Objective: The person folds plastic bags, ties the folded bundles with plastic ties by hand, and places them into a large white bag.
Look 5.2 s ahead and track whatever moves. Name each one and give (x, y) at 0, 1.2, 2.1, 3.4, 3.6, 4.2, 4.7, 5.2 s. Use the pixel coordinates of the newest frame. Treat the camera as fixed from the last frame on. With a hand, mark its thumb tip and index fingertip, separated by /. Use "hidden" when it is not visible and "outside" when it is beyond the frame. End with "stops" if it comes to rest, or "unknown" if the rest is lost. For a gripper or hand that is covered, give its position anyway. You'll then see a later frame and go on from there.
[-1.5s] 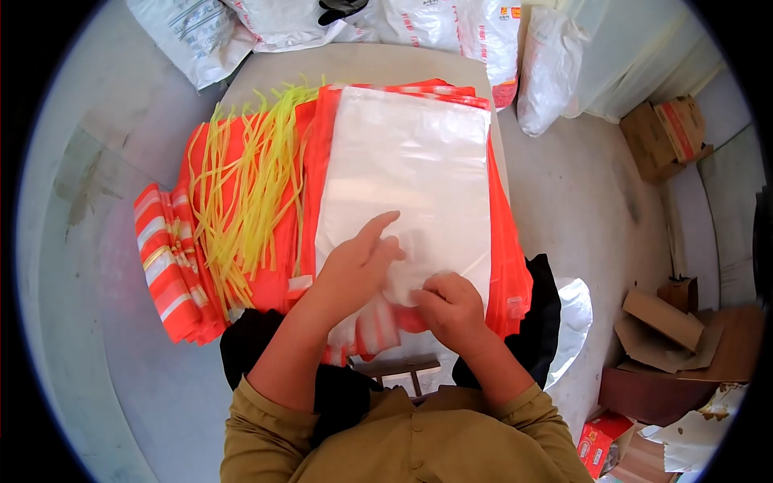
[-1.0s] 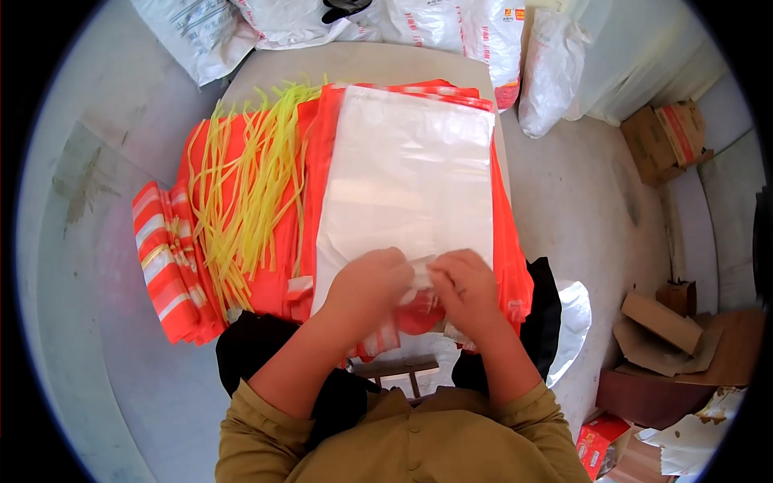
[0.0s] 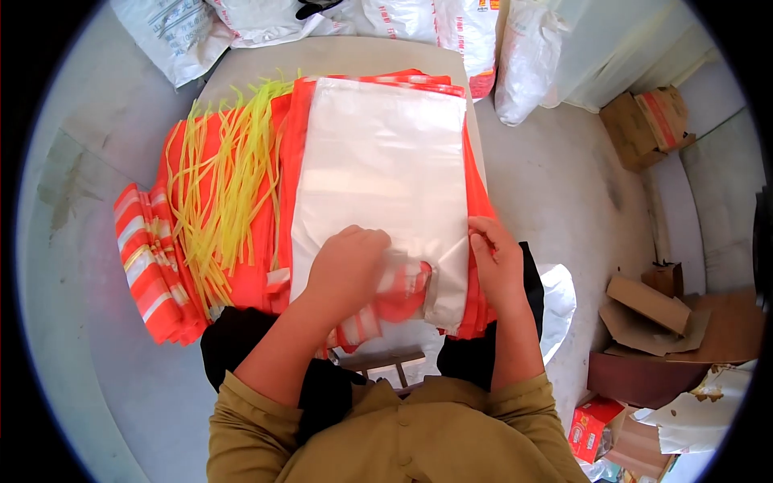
bundle of white plastic bags: (417, 256) (419, 257) (404, 257) (392, 244) (391, 255) (385, 253) (384, 242) (381, 237)
left hand: (377, 257)/(381, 248) (377, 249)/(375, 244) (375, 274)/(380, 267) (382, 258)/(377, 251) (379, 251)/(372, 245) (369, 263)/(379, 241) (359, 246)/(373, 226) (342, 248)/(334, 229)
right hand: (477, 237)/(472, 223) (456, 278)/(464, 242) (433, 245)/(420, 234) (399, 232)/(391, 218) (412, 262)/(402, 249) (412, 262)/(398, 242) (415, 247)/(401, 228) (432, 222)/(428, 214)

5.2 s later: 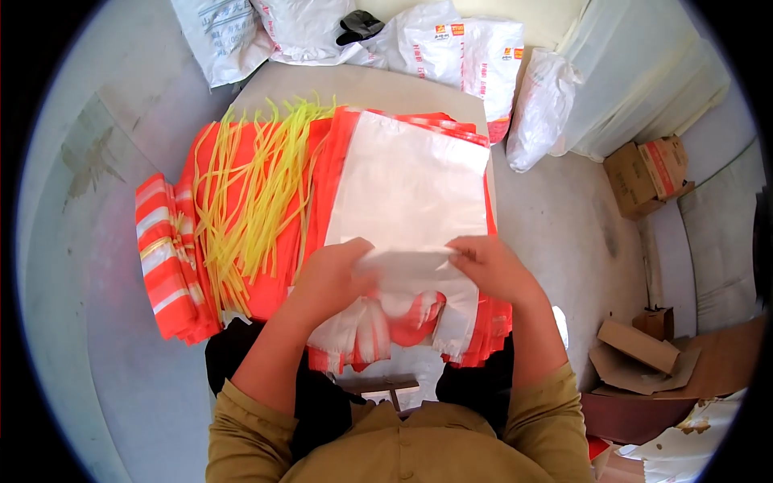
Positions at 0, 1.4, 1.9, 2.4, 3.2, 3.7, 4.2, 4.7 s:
bundle of white plastic bags: (408, 266) (409, 242) (414, 255) (411, 234) (415, 235) (418, 236) (445, 258) (445, 263)
left hand: (372, 272)/(366, 254) (367, 261)/(386, 230) (360, 258)/(363, 243) (365, 248)/(350, 200) (395, 274)/(397, 227) (374, 252)/(387, 227) (438, 304)/(429, 279) (429, 310)/(426, 286)
right hand: (454, 257)/(451, 250) (457, 263)/(436, 235) (481, 268)/(464, 253) (465, 220)/(465, 213) (434, 269)/(430, 228) (477, 250)/(465, 229) (477, 266)/(486, 238) (473, 279)/(483, 249)

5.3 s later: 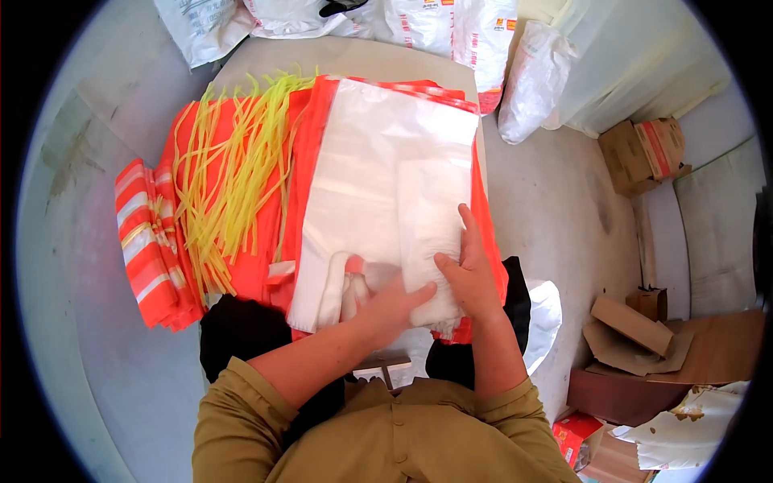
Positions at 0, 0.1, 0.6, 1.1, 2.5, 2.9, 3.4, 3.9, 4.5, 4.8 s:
bundle of white plastic bags: (431, 242) (428, 240) (420, 236) (417, 230) (420, 239) (422, 238) (421, 241) (430, 242) (431, 238) (441, 242)
yellow plastic tie: hidden hidden hidden hidden hidden hidden hidden (274, 190) (352, 189) (367, 195)
left hand: (433, 285)/(437, 270) (433, 286)/(438, 269) (420, 299)/(422, 283) (422, 298)/(425, 280) (423, 307)/(437, 324) (422, 299)/(437, 314) (328, 257)/(342, 246) (270, 210)/(271, 207) (397, 232)/(427, 269) (395, 215)/(420, 223)
right hand: (439, 256)/(457, 208) (433, 258)/(449, 207) (422, 224)/(438, 167) (421, 180)/(424, 138) (434, 246)/(455, 201) (430, 246)/(457, 200) (431, 246)/(456, 200) (444, 247)/(466, 201) (443, 234)/(450, 203) (449, 248)/(462, 202)

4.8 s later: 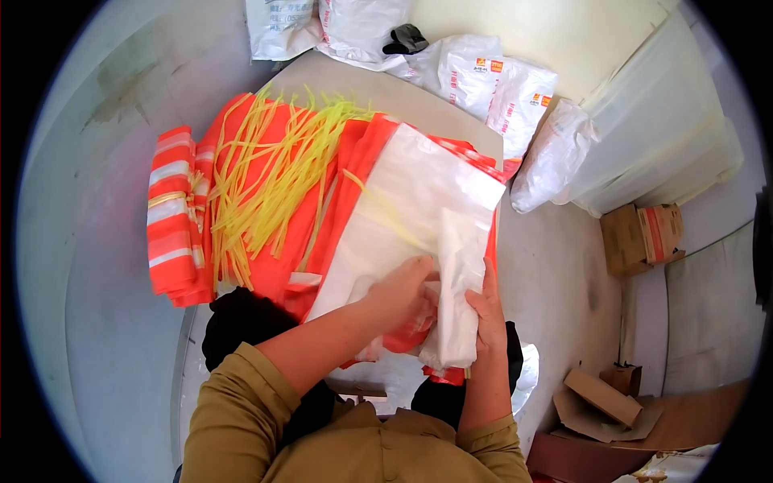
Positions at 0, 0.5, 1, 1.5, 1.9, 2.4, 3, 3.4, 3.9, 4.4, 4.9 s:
yellow plastic tie: (405, 233) (442, 249) (465, 280) (475, 268) (457, 259) (454, 264) (452, 265) (450, 269) (449, 268) (437, 261) (472, 281)
left hand: (427, 257)/(443, 268) (440, 257)/(443, 256) (444, 266)/(444, 262) (452, 277)/(456, 270) (454, 278)/(457, 263) (451, 269)/(446, 269) (445, 263)/(439, 263) (414, 271)/(419, 267) (418, 272)/(418, 268) (428, 265)/(423, 266) (443, 275)/(451, 262)
right hand: (464, 294)/(479, 257) (471, 280)/(487, 246) (509, 300)/(509, 292) (494, 267)/(475, 266) (461, 275)/(460, 269) (463, 274)/(463, 265) (461, 268)/(459, 259) (472, 270)/(471, 256) (466, 262)/(468, 264) (443, 269)/(448, 272) (454, 271)/(451, 263)

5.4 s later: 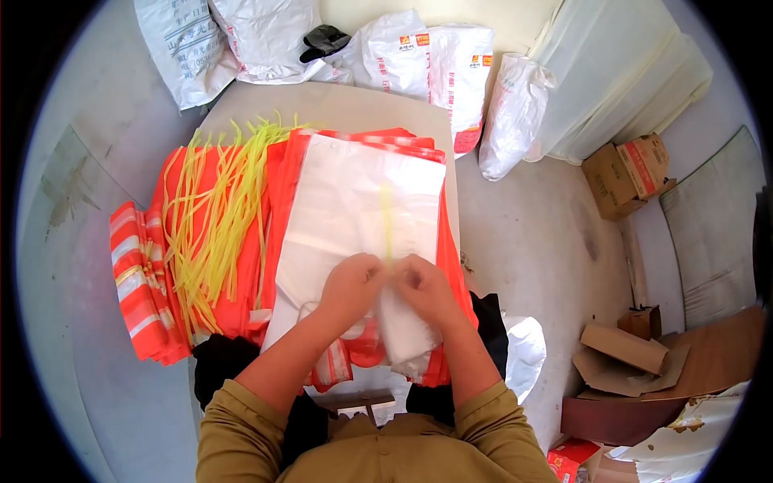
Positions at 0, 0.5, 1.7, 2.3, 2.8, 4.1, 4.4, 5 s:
bundle of white plastic bags: (401, 293) (393, 288) (399, 287) (374, 293) (386, 295) (415, 333) (442, 366) (470, 441)
yellow plastic tie: (388, 257) (391, 252) (395, 279) (377, 289) (386, 292) (415, 336) (439, 396) hidden
left hand: (384, 272)/(379, 273) (387, 285)/(383, 283) (361, 274)/(357, 267) (351, 287)/(365, 285) (377, 311)/(377, 290) (403, 345)/(401, 300) (420, 390)/(427, 362) (410, 443)/(427, 436)
right hand: (393, 281)/(396, 273) (396, 279)/(389, 264) (420, 289)/(423, 265) (417, 309)/(415, 268) (404, 345)/(423, 308) (453, 279)/(452, 256) (471, 364)/(479, 342) (503, 433)/(495, 400)

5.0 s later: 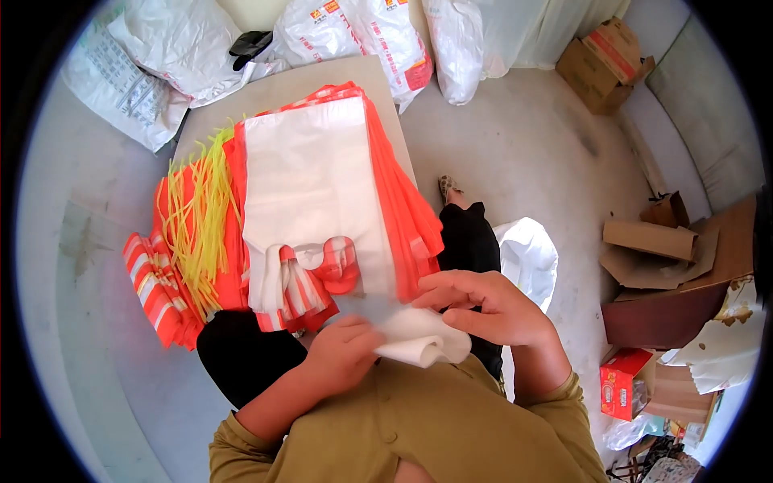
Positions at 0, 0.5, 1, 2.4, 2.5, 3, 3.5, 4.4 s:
bundle of white plastic bags: (420, 337) (425, 352) (425, 338) (480, 271) (500, 276) (508, 287) (484, 285) (484, 283)
yellow plastic tie: hidden hidden hidden (483, 274) (503, 277) (508, 287) (484, 286) (483, 283)
left hand: (372, 353)/(382, 340) (388, 364)/(396, 349) (389, 346)/(394, 344) (467, 263)/(471, 251) (460, 271)/(463, 260) (457, 284)/(461, 285) (465, 287)/(470, 290) (462, 289)/(469, 292)
right hand: (444, 319)/(423, 280) (445, 337)/(429, 312) (444, 366)/(442, 301) (489, 309)/(487, 280) (509, 306)/(508, 283) (505, 304)/(508, 293) (482, 300)/(486, 294) (482, 303)/(481, 291)

